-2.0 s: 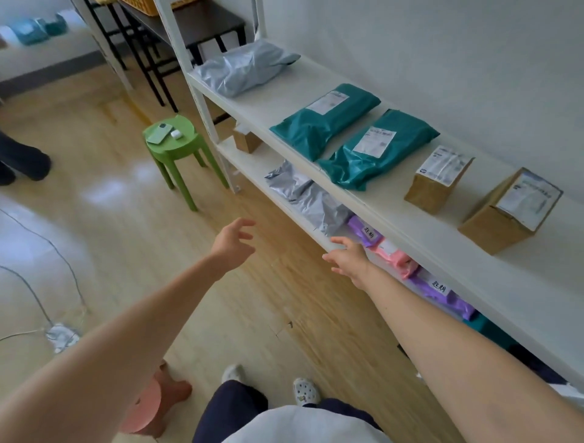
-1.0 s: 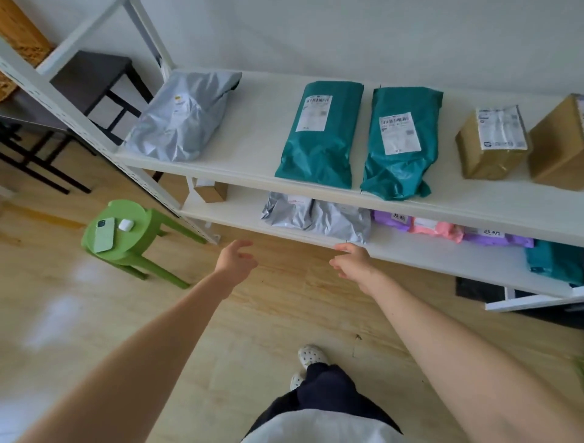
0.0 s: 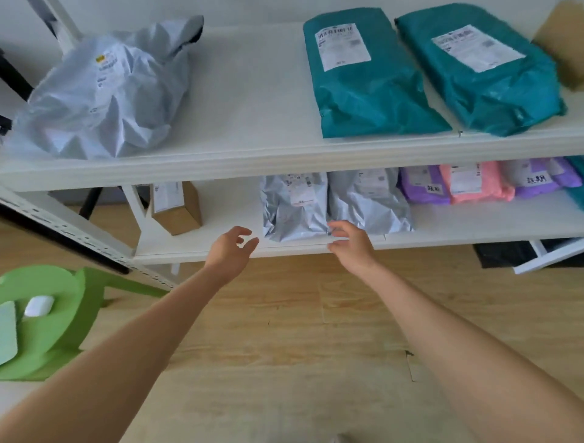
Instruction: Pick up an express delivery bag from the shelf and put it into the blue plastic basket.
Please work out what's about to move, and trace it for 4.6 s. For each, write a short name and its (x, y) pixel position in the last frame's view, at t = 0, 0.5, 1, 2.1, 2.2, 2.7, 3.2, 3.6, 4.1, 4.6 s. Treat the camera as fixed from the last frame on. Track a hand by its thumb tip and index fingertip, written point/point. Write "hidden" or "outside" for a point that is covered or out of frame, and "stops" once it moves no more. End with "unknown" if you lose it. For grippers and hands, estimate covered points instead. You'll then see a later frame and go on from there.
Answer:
gray mailer bag with red handwriting: (295, 206) (295, 206) (295, 201) (291, 222) (289, 224) (274, 248) (273, 249) (275, 252) (270, 240) (246, 216)
left hand: (257, 236)/(250, 231) (275, 223)/(267, 212) (276, 198)/(270, 180) (260, 216)/(262, 204) (257, 220)/(259, 207) (236, 252)/(240, 237) (234, 264)/(238, 254) (236, 268)/(239, 260) (236, 244)/(238, 239) (216, 211)/(218, 207)
right hand: (331, 244)/(328, 223) (322, 215)/(320, 198) (309, 202)/(315, 173) (310, 211)/(311, 192) (307, 215)/(318, 191) (290, 245)/(296, 227) (301, 254)/(301, 244) (306, 260)/(305, 252) (293, 240)/(290, 227) (270, 213)/(263, 198)

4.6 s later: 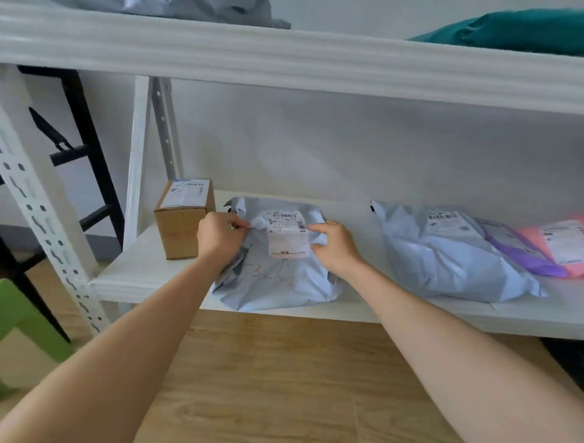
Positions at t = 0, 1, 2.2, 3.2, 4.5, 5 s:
gray mailer bag with red handwriting: (276, 254) (249, 235) stops
gray mailer bag with white label: (447, 253) (447, 253) (435, 252) (439, 282) (433, 322) (398, 261)
left hand: (242, 226)/(246, 222) (350, 210)/(345, 195) (426, 251)/(401, 242) (403, 265)/(396, 274) (376, 329)/(367, 333) (363, 252)/(358, 250)
right hand: (317, 243)/(309, 224) (394, 227)/(398, 198) (451, 260)/(452, 229) (470, 292)/(475, 254) (470, 367)/(497, 320) (429, 270)/(441, 237)

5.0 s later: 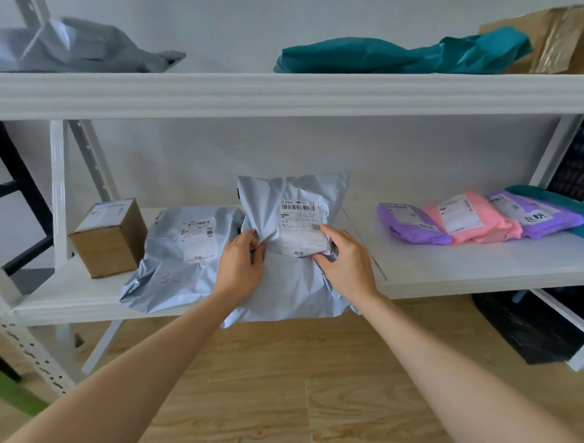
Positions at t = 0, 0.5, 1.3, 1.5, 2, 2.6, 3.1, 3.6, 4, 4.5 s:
gray mailer bag with white label: (292, 248) (280, 244) stops
left hand: (259, 244)/(256, 244) (251, 226)/(248, 231) (263, 206)/(261, 193) (279, 214)/(278, 200) (359, 216)/(353, 206) (412, 209)/(401, 199) (400, 221)/(389, 213) (397, 230)/(380, 221) (398, 242)/(389, 230) (405, 247)/(388, 221)
right hand: (313, 252)/(322, 223) (297, 235)/(300, 218) (320, 220)/(329, 201) (341, 223)/(352, 207) (422, 227)/(429, 206) (452, 212)/(452, 196) (434, 226)/(435, 210) (422, 228)/(425, 215) (428, 235)/(428, 218) (448, 246)/(442, 217)

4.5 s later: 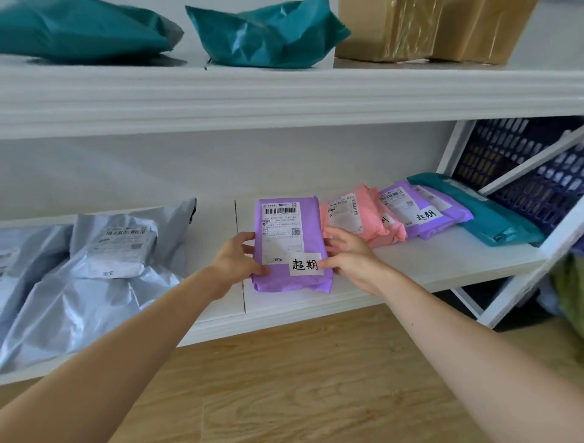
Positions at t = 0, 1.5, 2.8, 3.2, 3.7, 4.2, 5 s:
small purple mailer bag: (290, 245) hidden outside outside outside outside outside

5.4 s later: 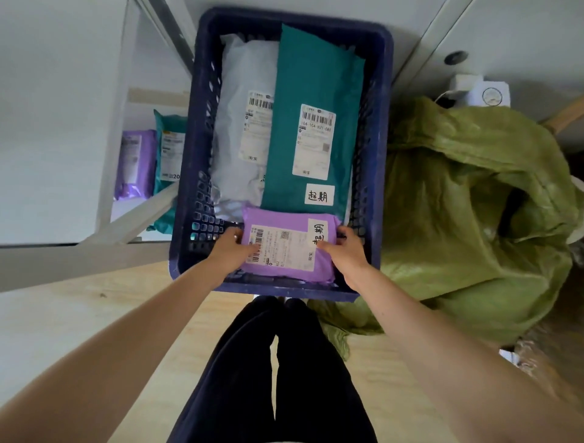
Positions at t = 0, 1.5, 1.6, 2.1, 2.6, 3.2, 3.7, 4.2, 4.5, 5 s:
small purple mailer bag: (288, 245) (274, 246) (274, 246) (274, 246) (274, 246) (274, 246) (274, 246) hidden hidden hidden
square pink mailer bag: (25, 185) (25, 185) (25, 185) (25, 185) (25, 185) (25, 185) (25, 185) (25, 185) (25, 185) (30, 167)
left hand: (256, 248)/(249, 237) (202, 298)/(200, 259) (172, 328)/(173, 281) outside outside outside outside outside outside (20, 173)/(4, 153)
right hand: (318, 243)/(331, 228) (263, 281)/(290, 248) (228, 299)/(260, 262) (60, 433)/(112, 377) outside/(41, 401) outside outside (1, 231)/(10, 210) (21, 200)/(31, 178) (37, 180)/(41, 155)

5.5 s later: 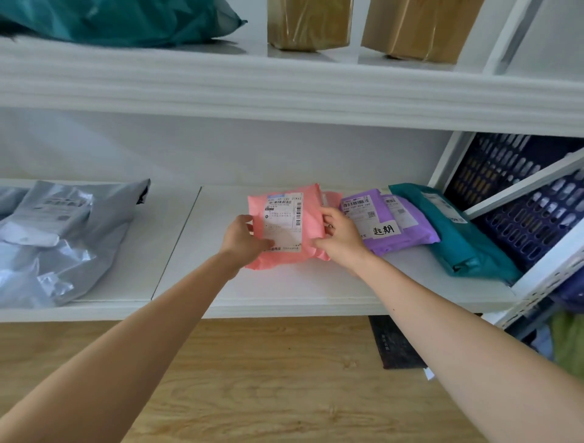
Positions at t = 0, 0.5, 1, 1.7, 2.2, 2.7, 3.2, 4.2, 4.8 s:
square pink mailer bag: (287, 226) (276, 234) (288, 243) (213, 242) (181, 232) (180, 236) (167, 237) stops
pink mailer bag with handwritten sticker: (331, 200) (331, 200) (331, 200) (331, 200) (331, 200) (331, 200) (331, 200) (323, 223) (321, 225)
left hand: (271, 243)/(252, 218) (248, 260)/(235, 217) (248, 273)/(238, 215) (166, 282)/(168, 226) (144, 241)/(141, 227) (133, 248)/(140, 221) (193, 226)/(200, 197) (310, 241)/(303, 222) (310, 244)/(305, 228)
right hand: (310, 245)/(316, 211) (305, 275)/(325, 212) (315, 301)/(346, 227) (241, 277)/(258, 224) (201, 250)/(213, 217) (199, 246)/(215, 219) (233, 231)/(246, 198) (337, 224)/(344, 207) (337, 236)/(337, 218)

